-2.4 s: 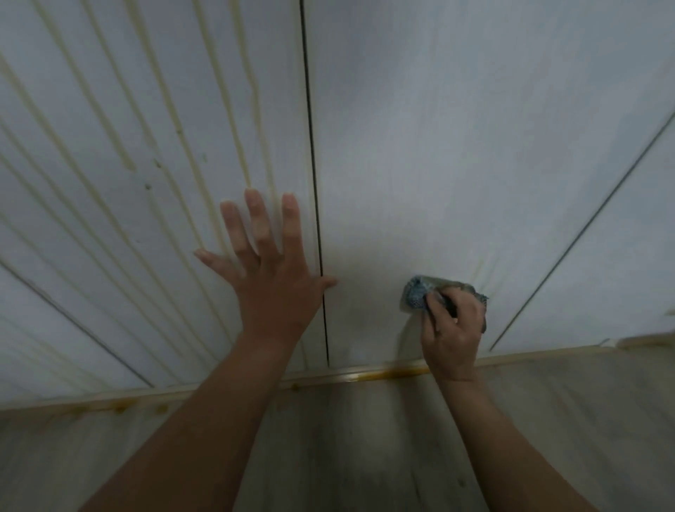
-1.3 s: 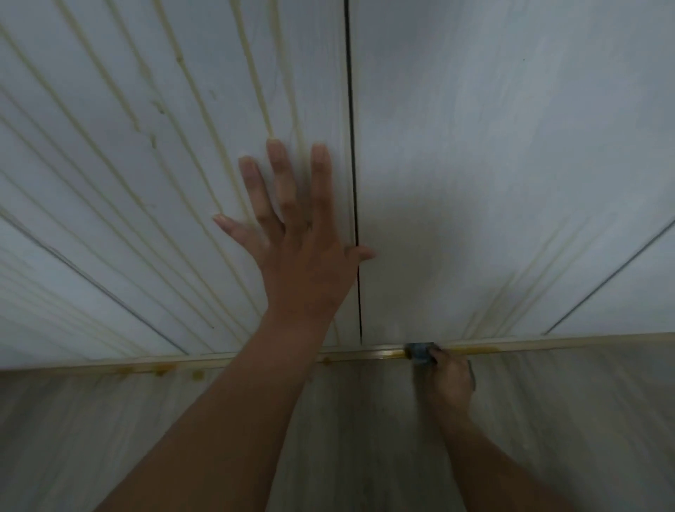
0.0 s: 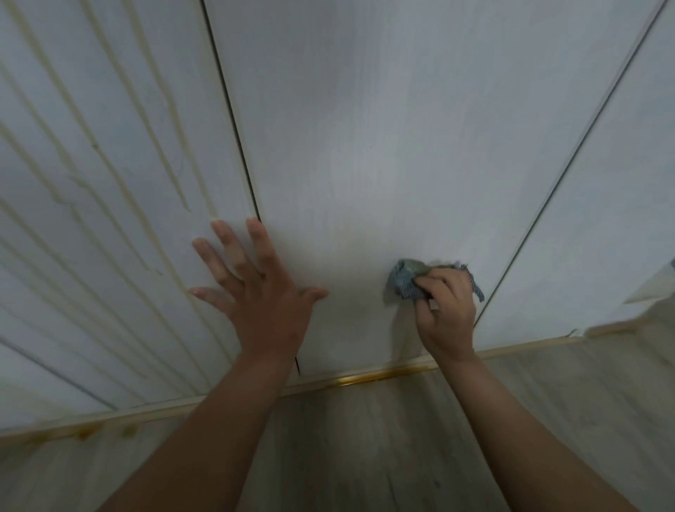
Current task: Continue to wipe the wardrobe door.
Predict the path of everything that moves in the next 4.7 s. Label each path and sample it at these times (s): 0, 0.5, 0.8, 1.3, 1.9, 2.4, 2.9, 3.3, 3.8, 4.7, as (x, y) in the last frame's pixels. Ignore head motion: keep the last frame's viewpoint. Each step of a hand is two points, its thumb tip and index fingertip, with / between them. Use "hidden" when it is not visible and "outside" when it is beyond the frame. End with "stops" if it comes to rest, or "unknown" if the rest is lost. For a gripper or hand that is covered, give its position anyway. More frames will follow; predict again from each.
blue-green textured rag: (416, 280) (406, 328) (389, 349) (452, 300) (472, 254) (453, 267) (442, 306) (435, 367) (463, 359) (385, 373)
left hand: (336, 295)/(246, 222) (335, 292)/(242, 222) (335, 290)/(245, 223) (329, 290)/(251, 229) (330, 285)/(248, 232) (331, 286)/(249, 232) (331, 284)/(250, 233) (333, 283)/(249, 234) (332, 285)/(249, 235) (254, 326)/(239, 261)
right hand: (424, 284)/(420, 278) (418, 332)/(414, 327) (401, 350)/(397, 348) (465, 310)/(462, 301) (484, 267)/(482, 244) (463, 281)/(462, 261) (449, 316)/(449, 299) (442, 373)/(441, 365) (459, 372)/(461, 357) (375, 386)/(380, 380)

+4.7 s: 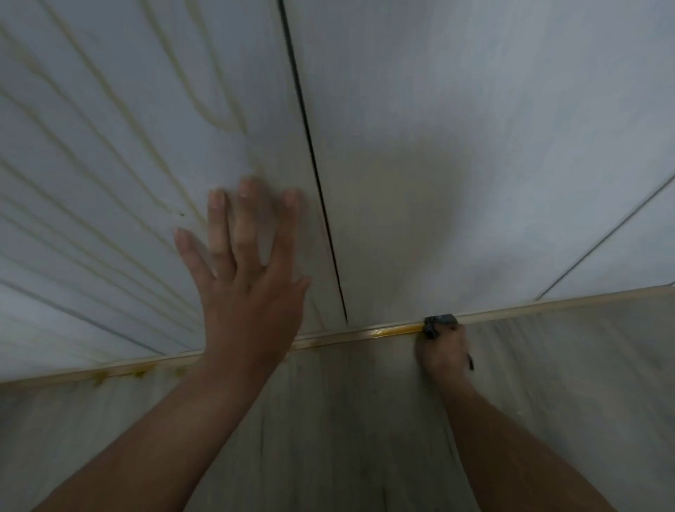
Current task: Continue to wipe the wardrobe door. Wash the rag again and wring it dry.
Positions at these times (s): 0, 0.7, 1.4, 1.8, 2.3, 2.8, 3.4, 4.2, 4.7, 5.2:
blue-green textured rag: (439, 324) (388, 333) (380, 355) hidden hidden hidden hidden outside outside hidden
left hand: (298, 277)/(277, 194) (255, 261)/(248, 200) (299, 314)/(301, 290) outside unknown
right hand: (428, 338)/(433, 330) (378, 346)/(383, 338) (389, 358)/(378, 353) unknown

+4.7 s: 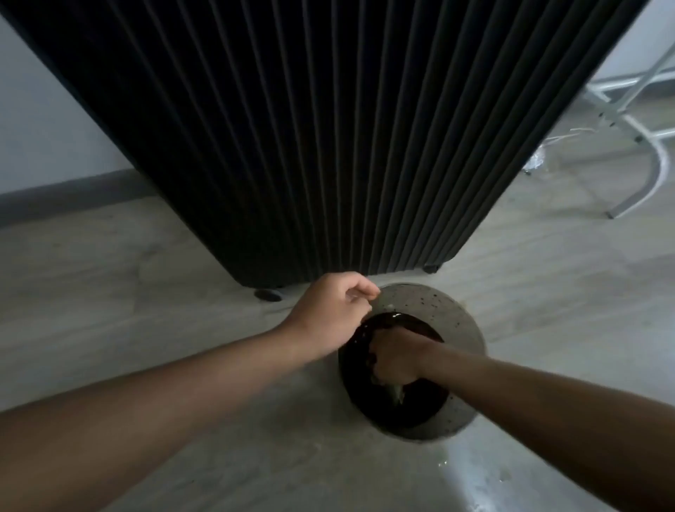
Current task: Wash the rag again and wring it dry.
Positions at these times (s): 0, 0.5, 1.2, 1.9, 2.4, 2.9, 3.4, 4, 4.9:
blue-green textured rag: (393, 391) (440, 339) (392, 371) (385, 378) (396, 373) (415, 368) (418, 337) (412, 337) (393, 339)
left hand: (366, 300)/(383, 292) (409, 369)/(414, 341) (392, 357)/(395, 343) (373, 369)/(401, 366) (397, 355)/(395, 337) (405, 359)/(414, 362) (389, 345)/(398, 324) (409, 328)/(406, 326) (391, 332)/(388, 331)
right hand: (370, 368)/(375, 364) (459, 330)/(448, 326) (383, 353)/(401, 358) (392, 298)/(383, 342) (403, 291)/(416, 333) (406, 286)/(400, 303) (432, 344)/(412, 325) (411, 337)/(388, 324) (410, 309)/(390, 314)

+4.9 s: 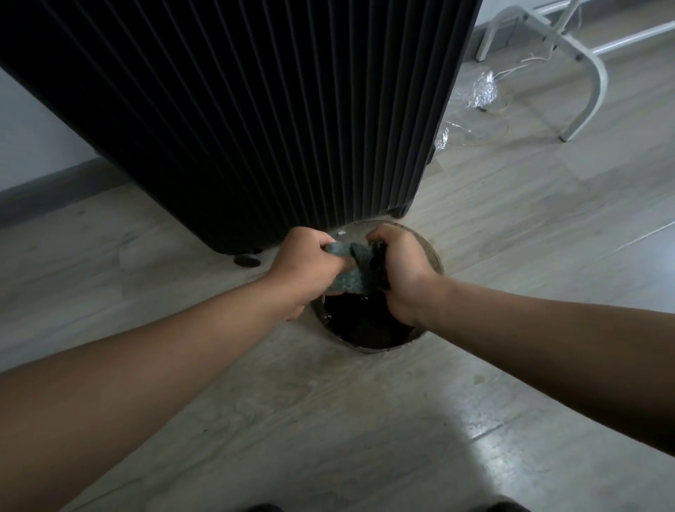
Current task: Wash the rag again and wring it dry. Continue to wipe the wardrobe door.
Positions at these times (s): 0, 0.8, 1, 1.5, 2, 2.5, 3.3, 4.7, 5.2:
blue-green textured rag: (355, 267) (352, 293) (349, 293) (366, 291) (371, 264) hidden hidden hidden hidden
left hand: (353, 262)/(350, 261) (351, 290)/(353, 297) (345, 289)/(348, 295) (334, 298)/(363, 281) (359, 288)/(375, 230) (368, 282)/(364, 246) (354, 272)/(356, 276) unknown
right hand: (366, 237)/(350, 247) (350, 233)/(352, 262) (347, 231)/(356, 259) (362, 240)/(340, 286) (364, 298)/(375, 297) (374, 294)/(376, 285) (372, 283)/(370, 290) unknown

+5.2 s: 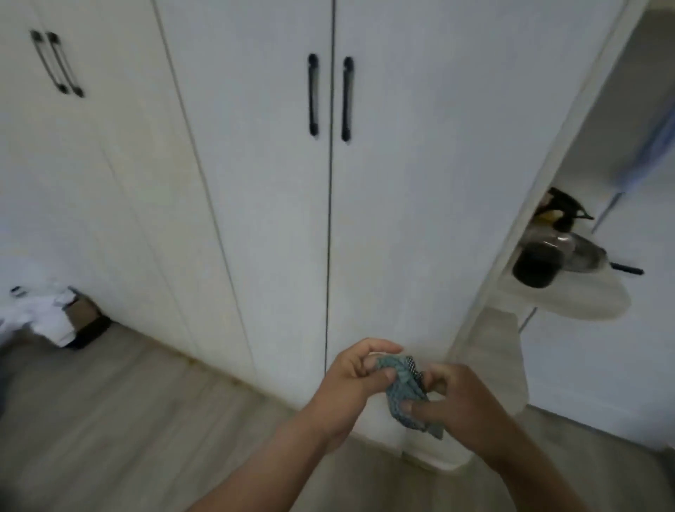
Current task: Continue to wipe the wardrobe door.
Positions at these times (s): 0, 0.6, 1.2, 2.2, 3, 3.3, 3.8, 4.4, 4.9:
blue-green textured rag: (406, 393) (154, 264) (87, 195) (63, 141) (53, 34) (66, 67) (51, 52) (92, 93) outside
left hand: (389, 373)/(394, 355) (143, 248)/(154, 247) (73, 188)/(76, 187) (74, 145)/(60, 143) (52, 96)/(25, 46) (55, 96)/(29, 48) (53, 99)/(31, 50) (54, 97)/(32, 50) (63, 104)/(19, 37)
right hand: (391, 406)/(408, 397) (159, 249)/(154, 253) (86, 182)/(83, 186) (52, 131)/(65, 141) (50, 42)/(48, 31) (67, 74)/(62, 61) (54, 66)/(51, 47) (93, 101)/(91, 91) outside

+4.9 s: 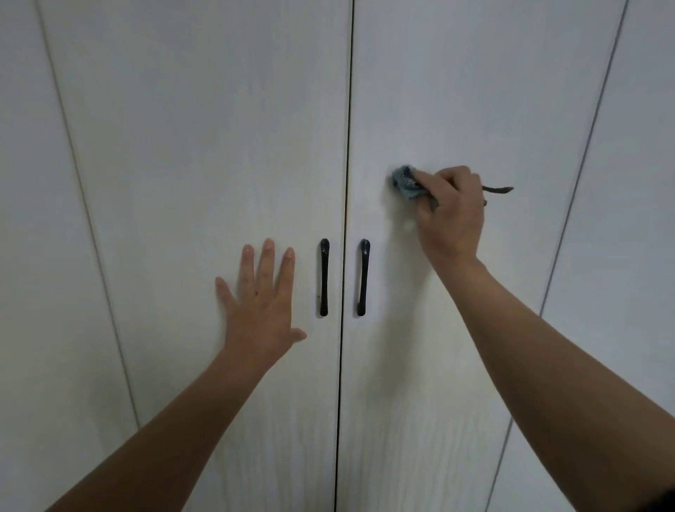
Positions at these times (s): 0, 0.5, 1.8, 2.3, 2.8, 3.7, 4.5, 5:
blue-green textured rag: (412, 184) (407, 311) (574, 209) (448, 327) (560, 242) (545, 322) (489, 339) (487, 337)
left hand: (310, 330)/(281, 249) (305, 332)/(279, 250) (329, 335)/(286, 248) stops
right hand: (427, 193)/(414, 175) (411, 323)/(399, 313) (576, 228)/(580, 206) (463, 337)/(453, 331) (573, 266)/(565, 242) (546, 336)/(553, 324) (481, 354)/(484, 344) (488, 352)/(489, 342)

